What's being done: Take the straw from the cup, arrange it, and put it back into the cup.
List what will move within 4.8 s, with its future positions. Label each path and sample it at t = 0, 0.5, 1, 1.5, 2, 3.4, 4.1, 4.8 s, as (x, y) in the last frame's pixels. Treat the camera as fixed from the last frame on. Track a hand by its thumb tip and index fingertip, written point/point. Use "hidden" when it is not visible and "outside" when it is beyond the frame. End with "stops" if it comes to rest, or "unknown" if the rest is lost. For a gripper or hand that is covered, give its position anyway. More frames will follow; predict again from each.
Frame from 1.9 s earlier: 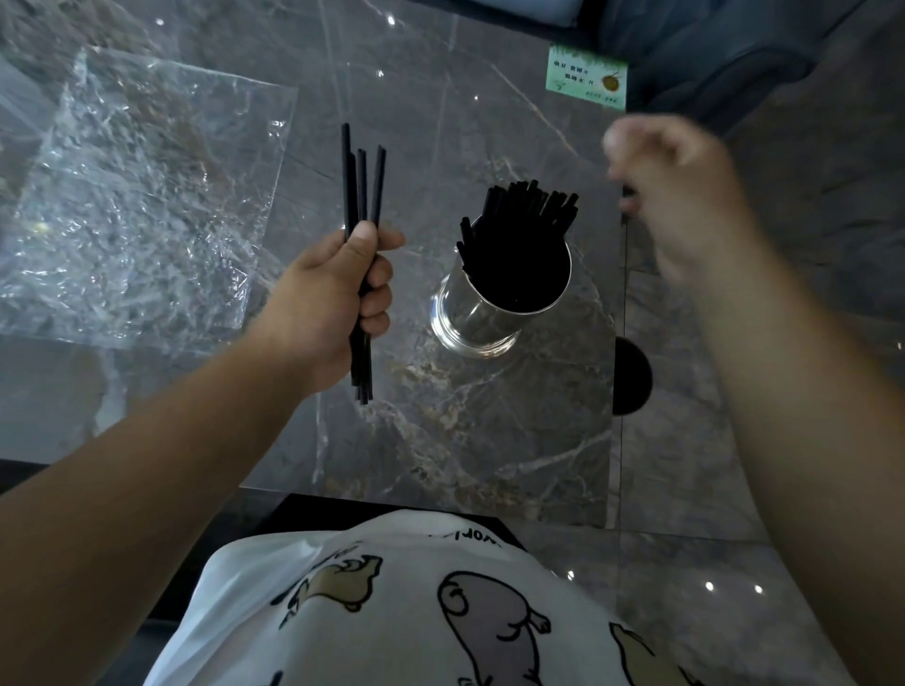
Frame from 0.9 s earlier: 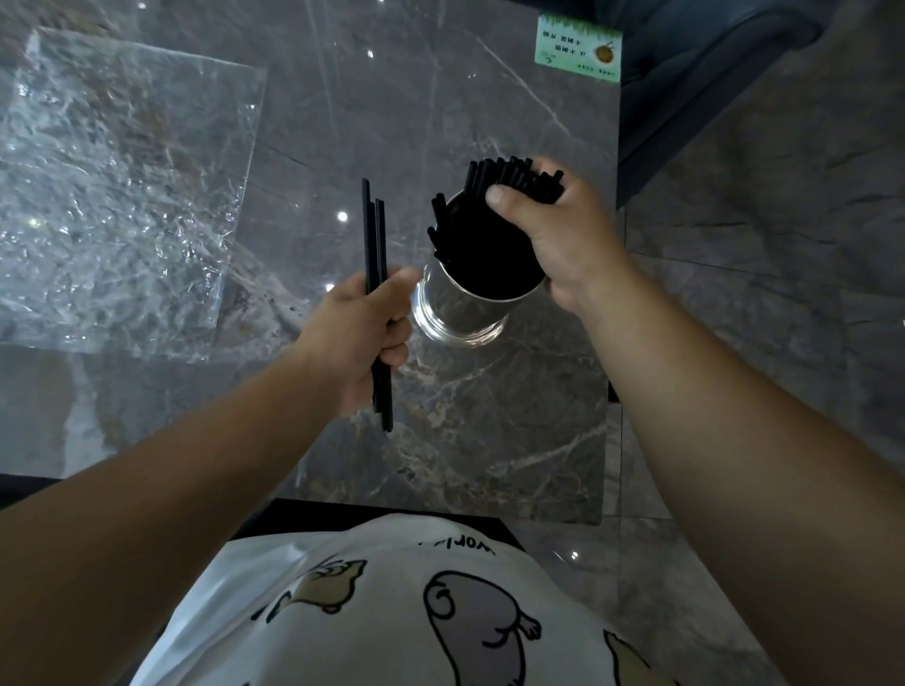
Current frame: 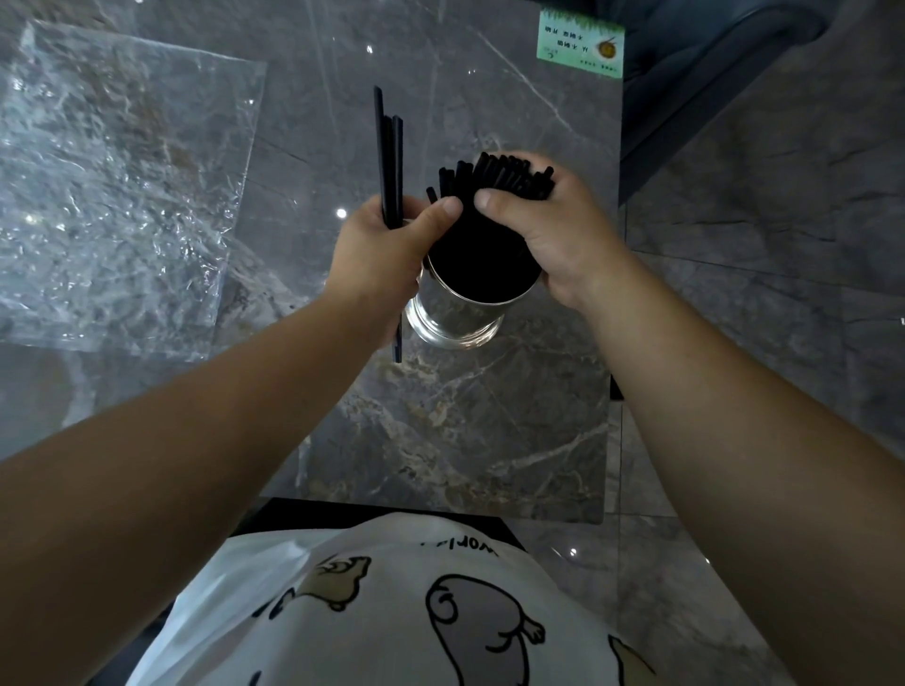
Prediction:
small bunch of black straws: (393, 223) (391, 220) (379, 183) (381, 147) (187, 89) (389, 312) (374, 313) (365, 299)
left hand: (453, 202)/(430, 223) (444, 210)/(434, 216) (425, 167)/(427, 177) (433, 142)/(416, 148) (190, 29)/(199, 40) (404, 276)/(418, 277) (398, 286)/(423, 268) (388, 269)/(415, 269)
right hand: (477, 201)/(476, 170) (483, 200)/(490, 188) (482, 197)/(490, 188) (481, 197)/(491, 186) (480, 197)/(491, 189) (495, 349)/(446, 361) (436, 402)/(427, 398) (450, 382)/(445, 395)

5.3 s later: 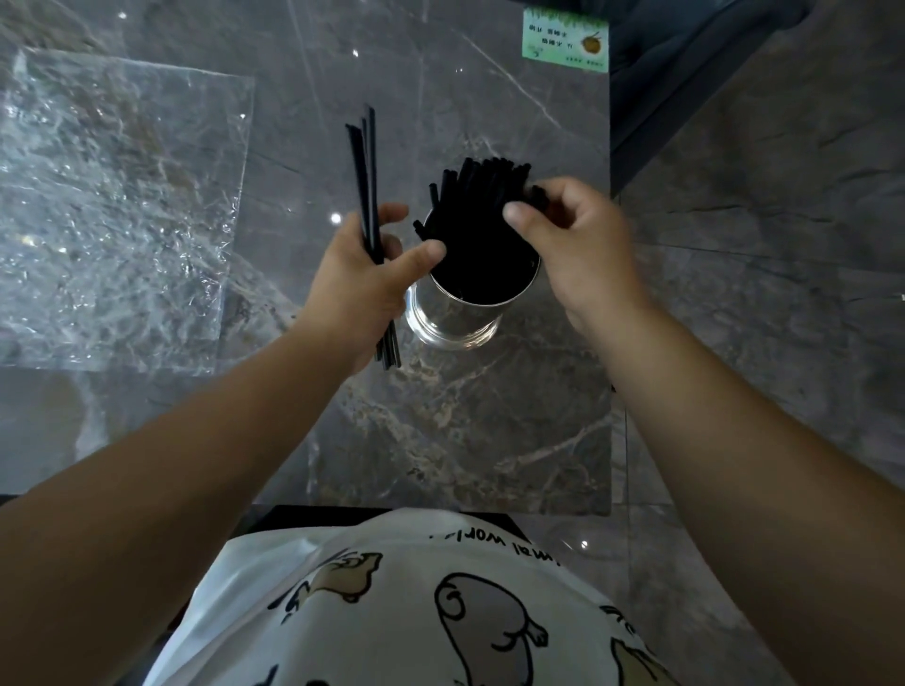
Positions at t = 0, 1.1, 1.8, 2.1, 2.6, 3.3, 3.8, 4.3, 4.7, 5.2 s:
small bunch of black straws: (375, 240) (376, 259) stops
left hand: (437, 245)/(407, 217) (423, 234)/(411, 236) stops
right hand: (507, 202)/(515, 193) (471, 179)/(491, 134) (468, 174)/(466, 160) (487, 176)/(473, 171) (460, 183)/(464, 162) (474, 194)/(458, 164) (463, 182)/(467, 169) (477, 191)/(473, 161) (456, 186)/(459, 168) (465, 178)/(455, 168)

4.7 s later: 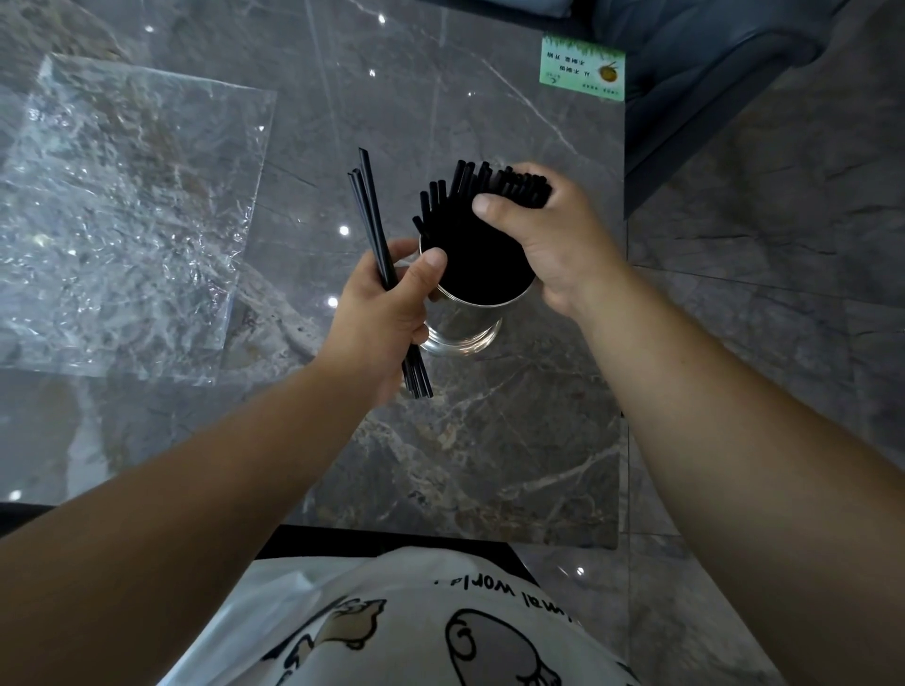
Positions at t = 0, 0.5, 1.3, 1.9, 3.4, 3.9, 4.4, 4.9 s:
small bunch of black straws: (387, 276) (388, 276) (389, 276) (389, 276) (311, 360) (406, 301) (404, 298) (400, 298)
left hand: (437, 254)/(431, 253) (437, 254)/(431, 251) (437, 254)/(428, 251) (438, 251)/(426, 247) (363, 325)/(324, 355) (451, 259)/(432, 285) (448, 263)/(431, 286) (443, 261)/(425, 286)
right hand: (474, 207)/(478, 189) (483, 199)/(474, 189) (485, 208)/(501, 158) (469, 196)/(486, 195) (516, 232)/(559, 178) (473, 188)/(474, 185) (491, 201)/(482, 188) (470, 199)/(468, 189)

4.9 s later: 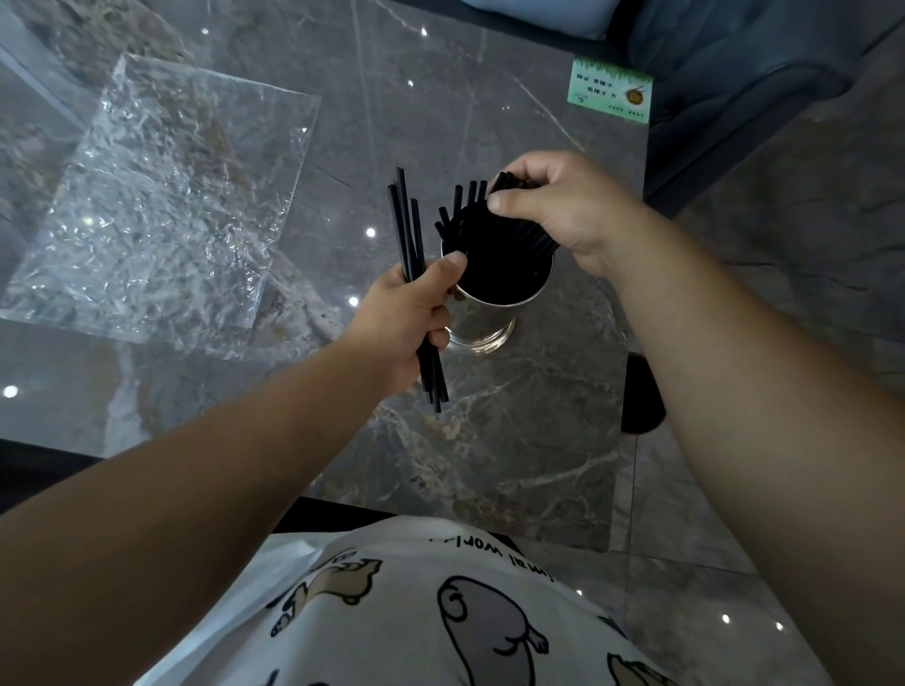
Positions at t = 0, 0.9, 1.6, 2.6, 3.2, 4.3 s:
small bunch of black straws: (417, 290) (410, 284) (408, 251) outside (77, 241) (236, 307)
left hand: (460, 259)/(441, 281) (455, 257)/(430, 280) (462, 207)/(436, 248) (5, 169)/outside (98, 209)/(131, 212) (257, 369)/(272, 397)
right hand: (489, 205)/(488, 196) (470, 218)/(464, 165) (514, 137)/(496, 148) (177, 313)/(164, 316) (217, 300)/(223, 297) (191, 236)/(259, 224)

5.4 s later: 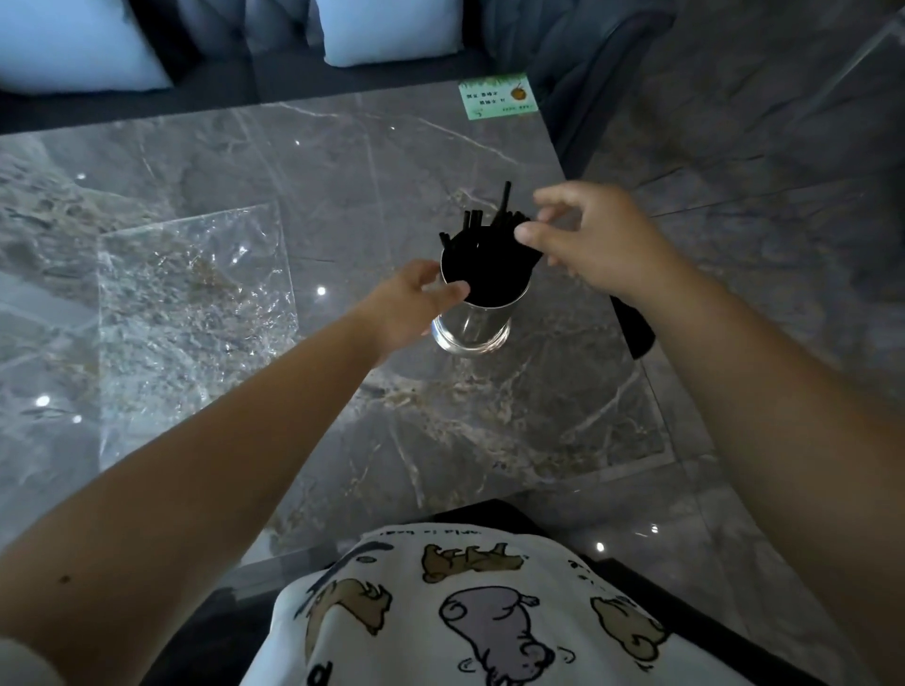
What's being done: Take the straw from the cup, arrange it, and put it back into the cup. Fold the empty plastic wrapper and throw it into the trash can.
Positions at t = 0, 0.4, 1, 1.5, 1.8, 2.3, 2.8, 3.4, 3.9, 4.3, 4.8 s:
clear plastic wrapper: (198, 322) (198, 322) (198, 322) (198, 322) (198, 322) (198, 322) (208, 333) (227, 354) (223, 335) (236, 335) (251, 376)
left hand: (462, 279)/(445, 263) (466, 274)/(457, 242) (482, 240)/(465, 240) (475, 238)/(467, 230) (374, 284)/(358, 267) (152, 482)/(148, 445) (82, 335)/(88, 338) (127, 339)/(114, 339) (137, 338)/(130, 338) (113, 325)/(127, 322) (147, 388)/(160, 367)
right hand: (515, 224)/(526, 195) (520, 286)/(535, 267) (516, 231)/(508, 224) (517, 229)/(497, 221) (559, 213)/(555, 204) (294, 406)/(301, 408) (281, 292)/(296, 298) (275, 288)/(276, 290) (263, 263)/(260, 258) (305, 264)/(290, 259) (322, 329)/(320, 326)

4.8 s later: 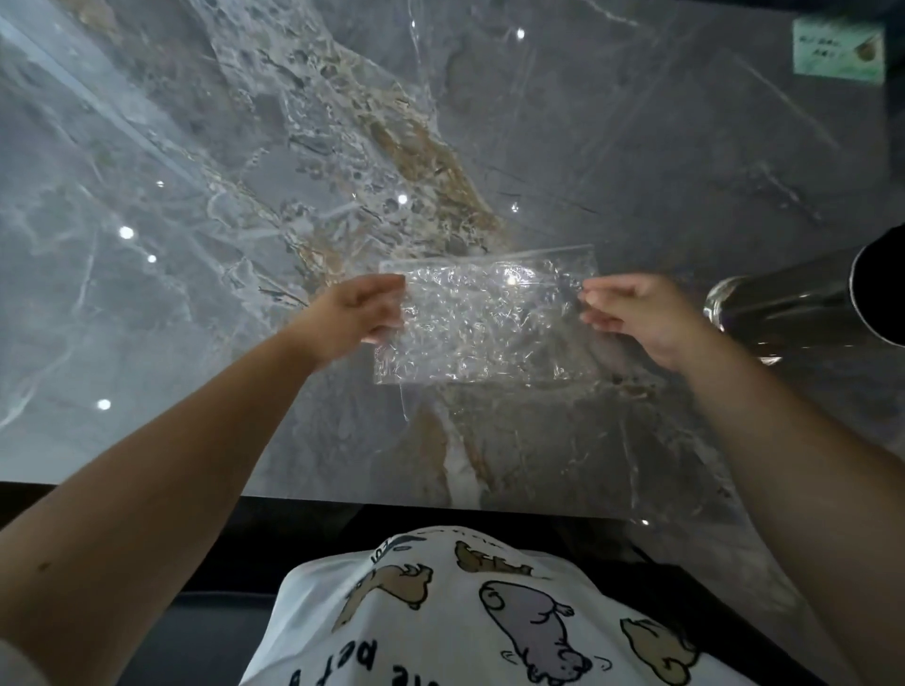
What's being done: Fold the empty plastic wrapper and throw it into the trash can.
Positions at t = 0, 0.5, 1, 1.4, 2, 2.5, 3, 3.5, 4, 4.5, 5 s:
clear plastic wrapper: (489, 320) (503, 316) (508, 314) (517, 318) (538, 312) (530, 335) (523, 357) (519, 339) (511, 336) (518, 331) (547, 360)
left hand: (394, 304)/(400, 282) (408, 302)/(398, 269) (501, 325)/(476, 269) (503, 323)/(484, 265) (539, 455)/(519, 380) (477, 418)/(495, 403) (444, 456)/(457, 388) (458, 390)/(461, 387) (455, 350)/(434, 333) (514, 398)/(507, 342) (501, 415)/(512, 360)
right hand: (588, 294)/(581, 288) (586, 294)/(592, 278) (525, 311)/(539, 260) (580, 267)/(578, 241) (590, 389)/(596, 392) (632, 398)/(630, 360) (581, 390)/(571, 382) (578, 376)/(583, 368) (570, 343)/(580, 335) (584, 326)/(606, 312) (605, 369)/(618, 383)

